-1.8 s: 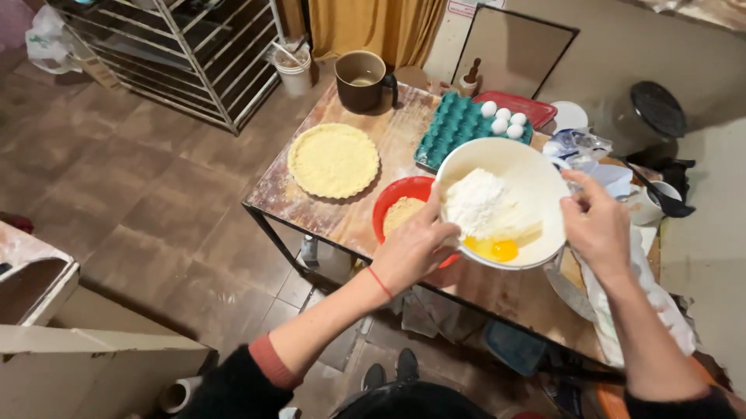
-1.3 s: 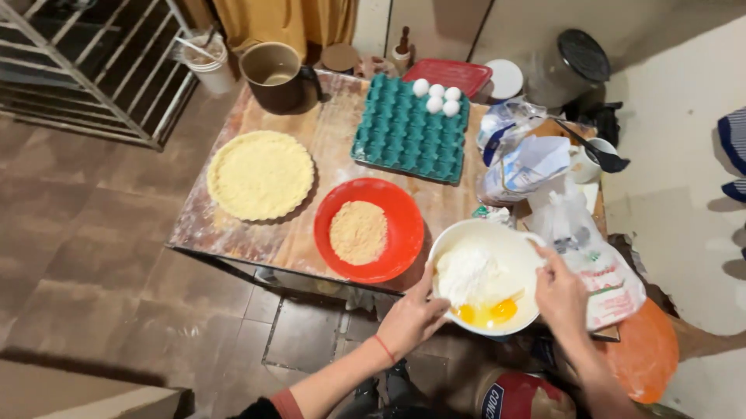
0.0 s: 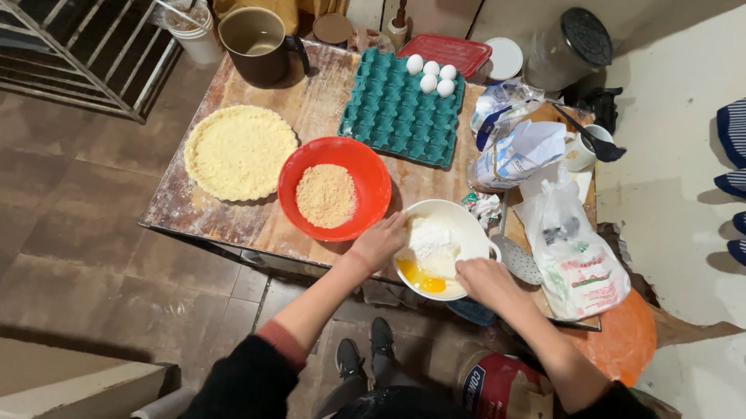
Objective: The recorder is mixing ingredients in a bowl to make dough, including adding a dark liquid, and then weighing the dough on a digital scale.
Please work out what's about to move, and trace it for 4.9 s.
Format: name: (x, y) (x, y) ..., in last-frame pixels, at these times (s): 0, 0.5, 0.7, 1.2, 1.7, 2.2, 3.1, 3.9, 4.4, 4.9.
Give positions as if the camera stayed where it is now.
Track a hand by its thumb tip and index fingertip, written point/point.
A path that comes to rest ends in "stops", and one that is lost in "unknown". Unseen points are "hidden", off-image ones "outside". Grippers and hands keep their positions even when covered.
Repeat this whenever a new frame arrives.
white two-handled mixing bowl: (442, 249) (443, 248) (429, 254) (390, 347) stops
plastic jug of dark liquid: (259, 260) (259, 260) (259, 260) (259, 260) (259, 260) (217, 304) (246, 328) (413, 280) (489, 308) (486, 301)
small white jug cap: hidden hidden hidden hidden (71, 350) (97, 340) hidden hidden outside outside
left hand: (393, 239)/(406, 221) (420, 227)/(423, 224) (392, 230)/(411, 212) (242, 261)/(242, 232) (99, 382)/(66, 361) outside (161, 371)/(155, 340) (381, 311)/(339, 278) (474, 360)/(478, 311) (436, 328)/(491, 321)
right hand: (460, 275)/(464, 275) (440, 265)/(439, 258) (437, 249)/(434, 233) (305, 298)/(293, 289) (214, 325)/(225, 315) (180, 314)/(187, 313) (201, 353)/(192, 331) (403, 332)/(392, 308) (515, 370)/(508, 338) (507, 360)/(504, 327)

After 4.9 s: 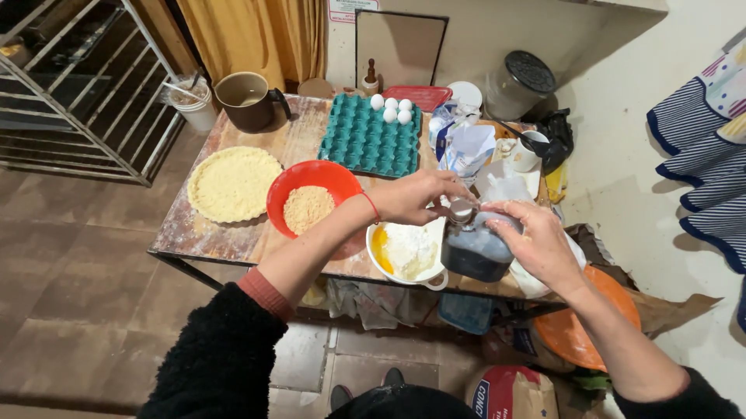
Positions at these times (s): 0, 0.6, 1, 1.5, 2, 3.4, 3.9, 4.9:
plastic jug of dark liquid: (478, 246) (483, 250) (488, 255) (503, 255) (515, 258) (492, 251) (491, 250) (470, 241)
small white jug cap: (460, 208) (440, 203) (429, 201) (416, 214) (414, 215) (395, 219) (408, 215) (440, 204)
left hand: (440, 214)/(476, 203) (473, 211)/(460, 201) (441, 214)/(438, 200) (442, 234)/(433, 215) (446, 238)/(439, 218) (410, 223)/(416, 218) (412, 216)/(424, 211) (451, 212)/(456, 188)
right hand: (490, 225)/(485, 208) (485, 226)/(483, 214) (482, 223)/(477, 213) (475, 227)/(470, 218) (476, 229)/(469, 219) (479, 227)/(474, 213) (482, 225)/(478, 211) (470, 219)/(468, 204)

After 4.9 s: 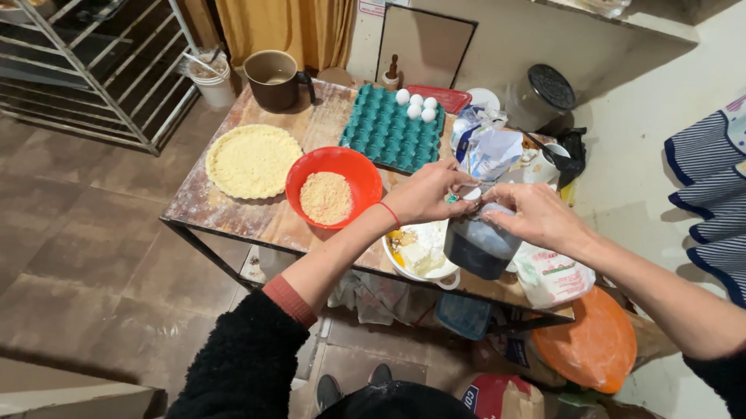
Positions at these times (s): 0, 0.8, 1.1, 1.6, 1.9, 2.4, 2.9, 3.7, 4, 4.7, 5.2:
plastic jug of dark liquid: (481, 241) (466, 240) (463, 239) (461, 239) (454, 242) (454, 240) (452, 243) (449, 240) (450, 241) (445, 241) (443, 237)
small white jug cap: (471, 194) (455, 193) (453, 191) (448, 192) (443, 196) (443, 194) (445, 194) (438, 191) (438, 197) (436, 190) (434, 186)
left hand: (469, 208)/(477, 185) (450, 211)/(472, 184) (462, 208)/(477, 165) (439, 206)/(462, 168) (458, 208)/(464, 172) (438, 203)/(446, 170) (426, 189)/(421, 135) (439, 210)/(443, 182) (434, 215)/(449, 189) (430, 200)/(423, 162) (439, 203)/(435, 180)
right hand: (488, 217)/(487, 202) (473, 215)/(483, 189) (472, 213)/(483, 186) (467, 215)/(478, 186) (462, 217)/(469, 188) (461, 216)/(473, 188) (460, 216)/(471, 189) (456, 215)/(463, 188) (455, 216)/(461, 190) (454, 216)/(465, 186) (453, 211)/(462, 184)

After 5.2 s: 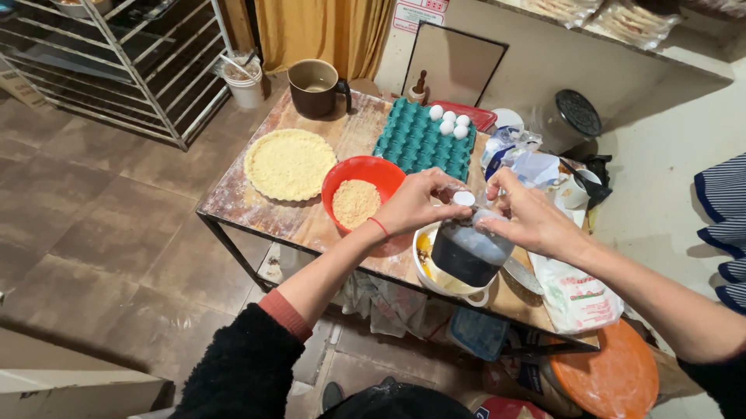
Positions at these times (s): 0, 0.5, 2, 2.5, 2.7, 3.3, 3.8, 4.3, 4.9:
plastic jug of dark liquid: (471, 248) (470, 250) (448, 254) (409, 254) (392, 260) (335, 278) (276, 318) (272, 309) (274, 281)
small white jug cap: (464, 198) (460, 202) (429, 218) (383, 218) (354, 231) (283, 259) (234, 297) (191, 282) (137, 262)
left hand: (468, 214)/(464, 191) (460, 219)/(467, 193) (434, 232)/(444, 188) (384, 237)/(382, 189) (359, 255)/(353, 191) (285, 276)/(273, 228) (185, 301)/(160, 264) (127, 320)/(130, 303) (124, 304)/(128, 290)
right hand: (482, 223)/(492, 196) (480, 225)/(490, 197) (451, 234)/(459, 201) (403, 241)/(408, 208) (378, 245)/(382, 212) (309, 275)/(304, 244) (244, 315)/(242, 292) (259, 302)/(274, 290) (230, 299)/(237, 295)

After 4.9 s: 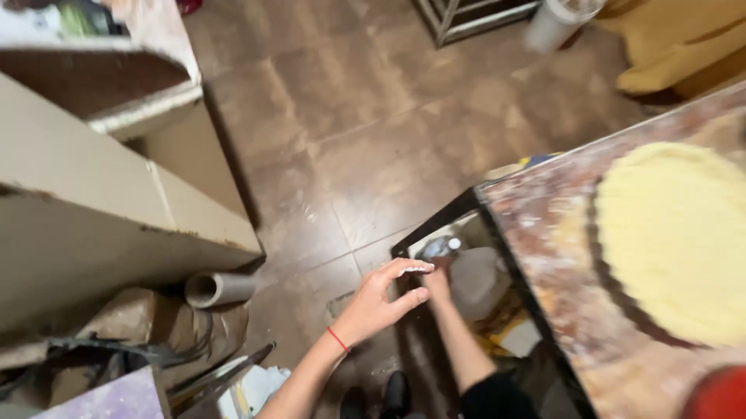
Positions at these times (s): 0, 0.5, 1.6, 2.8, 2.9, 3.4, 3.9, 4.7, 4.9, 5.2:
left hand: (424, 295)/(427, 271) outside outside outside outside outside outside outside outside outside
right hand: (421, 262)/(427, 258) outside outside outside outside outside outside outside outside outside

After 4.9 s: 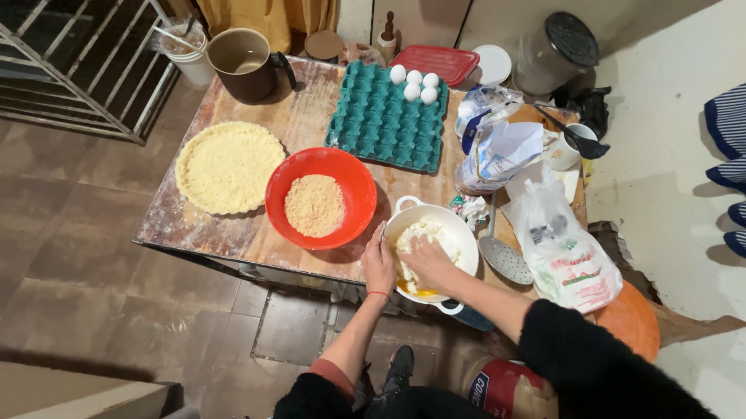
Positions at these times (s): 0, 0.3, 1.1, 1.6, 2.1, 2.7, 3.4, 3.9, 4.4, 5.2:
left hand: (383, 238)/(384, 224) (384, 239)/(385, 224) (381, 255)/(375, 237) (383, 245)/(382, 224) (391, 285)/(371, 262) (374, 252)/(373, 242) (374, 250)/(373, 242) stops
right hand: (422, 283)/(401, 253) (417, 264)/(409, 250) (405, 293)/(401, 274) (421, 301)/(399, 264) (423, 263)/(420, 254) (389, 282)/(384, 262) (404, 273)/(393, 241) (424, 259)/(421, 250) (402, 295)/(400, 285) (419, 273)/(408, 262)

